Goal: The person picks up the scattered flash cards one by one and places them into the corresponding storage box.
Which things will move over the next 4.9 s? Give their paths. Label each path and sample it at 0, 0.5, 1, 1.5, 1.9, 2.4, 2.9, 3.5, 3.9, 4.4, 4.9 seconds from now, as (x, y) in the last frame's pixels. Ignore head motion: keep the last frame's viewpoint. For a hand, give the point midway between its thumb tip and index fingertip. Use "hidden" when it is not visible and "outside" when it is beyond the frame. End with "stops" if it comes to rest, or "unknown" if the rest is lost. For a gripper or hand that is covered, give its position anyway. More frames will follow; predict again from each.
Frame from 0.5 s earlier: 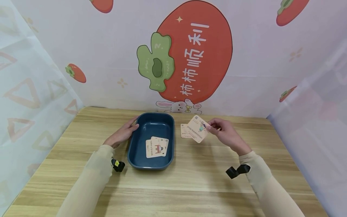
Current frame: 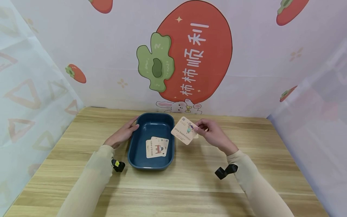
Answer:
peach flash card with a figure in teal: (185, 131) (176, 132) (170, 133) (167, 137) (165, 138) (158, 145) stops
right hand: (195, 130) (185, 131) (179, 135) (173, 140) (172, 141) (174, 140) (183, 136) (191, 132) stops

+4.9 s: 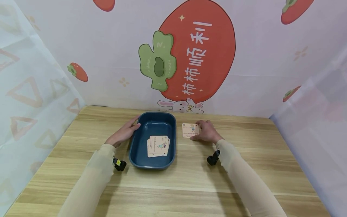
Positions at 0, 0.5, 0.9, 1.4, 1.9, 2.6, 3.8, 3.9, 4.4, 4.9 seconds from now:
peach flash card with a figure in blue: (191, 131) (192, 132) (193, 134) (194, 135) (194, 135) (188, 126) (168, 133) (167, 134) (166, 138) (164, 139)
right hand: (193, 131) (196, 132) (200, 131) (203, 133) (203, 133) (198, 126) (177, 133) (176, 134) (173, 138) (172, 136)

